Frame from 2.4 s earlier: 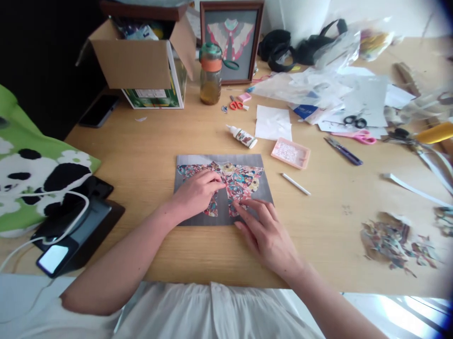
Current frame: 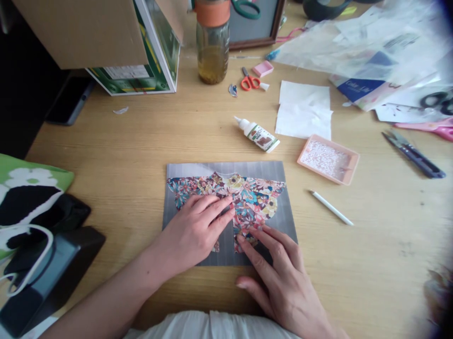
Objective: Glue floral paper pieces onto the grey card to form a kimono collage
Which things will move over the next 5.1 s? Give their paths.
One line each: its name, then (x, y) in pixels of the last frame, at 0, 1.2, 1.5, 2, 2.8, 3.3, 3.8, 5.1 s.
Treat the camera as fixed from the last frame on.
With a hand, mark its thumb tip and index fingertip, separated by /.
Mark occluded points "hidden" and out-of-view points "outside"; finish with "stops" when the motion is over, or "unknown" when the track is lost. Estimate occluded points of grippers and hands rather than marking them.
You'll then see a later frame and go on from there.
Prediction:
left hand: (222, 225)/(235, 212) (216, 219)/(235, 209) (216, 215)/(232, 205) (217, 213)/(230, 196) (217, 228)/(237, 225) (225, 239)/(239, 236) (225, 241)/(239, 238) (234, 251)/(238, 245)
right hand: (238, 276)/(241, 240) (230, 275)/(239, 227) (230, 275)/(239, 227) (229, 275)/(239, 228) (244, 295)/(244, 244) (256, 283)/(249, 258) (243, 283)/(248, 257) (242, 285)/(244, 256)

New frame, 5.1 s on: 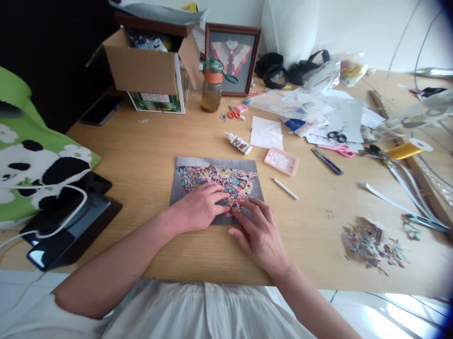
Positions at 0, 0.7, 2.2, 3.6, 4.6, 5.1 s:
left hand: (225, 210)/(228, 210) (219, 205)/(227, 208) (221, 192)/(222, 165) (207, 174)/(204, 157) (204, 173)/(201, 158) (202, 170)/(200, 157)
right hand: (231, 228)/(232, 211) (226, 232)/(231, 203) (241, 222)/(242, 202) (255, 217)/(252, 228) (291, 119)/(291, 108) (269, 131)/(264, 132)

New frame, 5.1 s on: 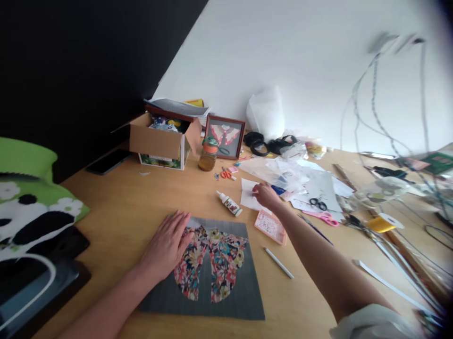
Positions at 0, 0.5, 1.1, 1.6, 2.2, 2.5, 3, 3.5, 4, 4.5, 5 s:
white paper tissue: (251, 195) (256, 185) (238, 232) (213, 293) (213, 293) (213, 293) (213, 293) (213, 293) (218, 280) (225, 257) (219, 276)
left hand: (192, 232)/(192, 215) (192, 230)/(190, 214) (188, 227)/(188, 212) (188, 227)/(186, 210) (171, 229)/(180, 209) (176, 227)/(182, 210) (171, 229)/(182, 212) stops
right hand: (258, 192)/(253, 192) (267, 181)/(265, 179) (248, 215)/(255, 213) (228, 240)/(224, 210) (196, 248)/(197, 213) (189, 259)/(187, 226) (199, 236)/(201, 208) (215, 241)/(220, 243) (222, 247)/(225, 249) (232, 230)/(233, 233) (201, 231)/(201, 204)

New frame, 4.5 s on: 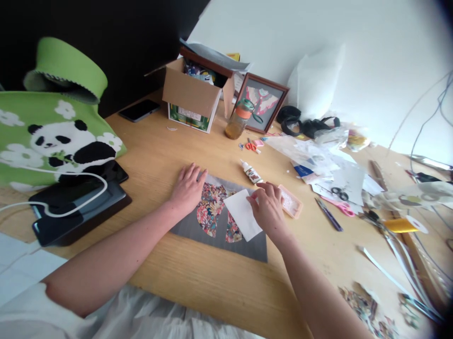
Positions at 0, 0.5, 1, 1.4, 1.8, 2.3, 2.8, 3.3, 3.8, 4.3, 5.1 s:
white paper tissue: (243, 214) (245, 221) (245, 221) (245, 221) (243, 207) (243, 204) (222, 214) (216, 220) (216, 220) (216, 220) (220, 210)
left hand: (194, 186)/(206, 171) (195, 184)/(206, 171) (195, 184)/(206, 171) (195, 184)/(205, 171) (194, 186)/(205, 171) (193, 186)/(205, 171) (194, 187)/(205, 171) (189, 176)/(198, 160) (189, 162)/(188, 151) (191, 163)/(189, 152) (192, 167)/(193, 155)
right hand: (251, 195)/(252, 199) (225, 188)/(228, 165) (229, 194)/(228, 168) (234, 194)/(229, 171) (242, 226)/(246, 222) (254, 222)/(254, 226) (224, 213)/(225, 217) (191, 208)/(194, 183) (196, 197)/(196, 176) (206, 210)/(209, 193) (228, 225)/(226, 230)

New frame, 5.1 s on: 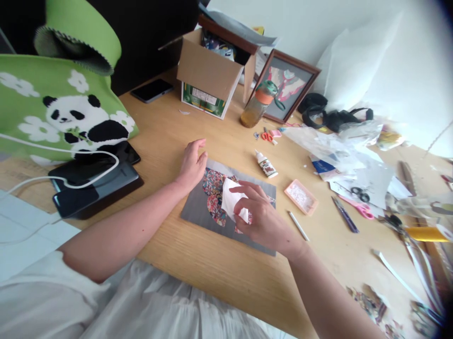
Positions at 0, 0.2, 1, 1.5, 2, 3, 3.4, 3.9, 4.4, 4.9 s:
white paper tissue: (233, 200) (227, 197) (208, 201) (208, 201) (206, 195) (214, 187) stops
left hand: (204, 154)/(206, 141) (201, 151)/(202, 139) (181, 129)/(179, 119) (189, 133)/(187, 119) (190, 134)/(186, 121) (188, 134)/(183, 120) (189, 135)/(184, 122) (193, 136)/(188, 123) (195, 135)/(189, 124) (200, 138)/(194, 128)
right hand: (239, 216)/(237, 220) (227, 207)/(227, 211) (194, 169)/(194, 149) (205, 164)/(209, 142) (198, 202)/(204, 198) (221, 139)/(220, 132) (197, 163)/(200, 144) (211, 164)/(213, 146) (232, 148)/(227, 139) (238, 194)/(240, 193)

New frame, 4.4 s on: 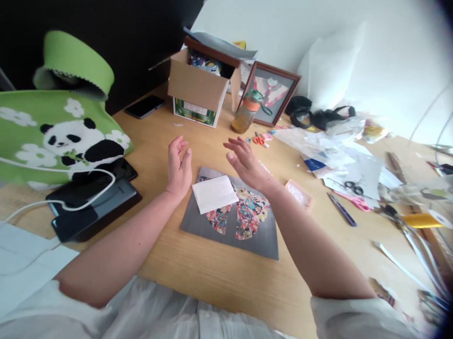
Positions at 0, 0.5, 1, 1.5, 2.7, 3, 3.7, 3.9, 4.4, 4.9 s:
white paper tissue: (214, 194) (214, 194) (219, 195) (245, 212) (235, 206) (239, 202) (320, 246) stops
left hand: (189, 148)/(183, 137) (194, 150)/(187, 141) (196, 151)/(190, 141) (198, 153)/(192, 143) (196, 157)/(192, 145) (195, 157)/(192, 145) (244, 211)/(255, 199) (251, 237)/(257, 222) (249, 235)/(253, 222) (247, 233)/(252, 222)
right hand: (225, 157)/(220, 148) (236, 200)/(239, 199) (245, 199)/(243, 201) (276, 179)/(277, 153) (236, 222)/(241, 225) (249, 211)/(248, 215) (332, 249)/(328, 240) (294, 246)/(293, 225) (249, 255)/(258, 218) (248, 247)/(260, 210)

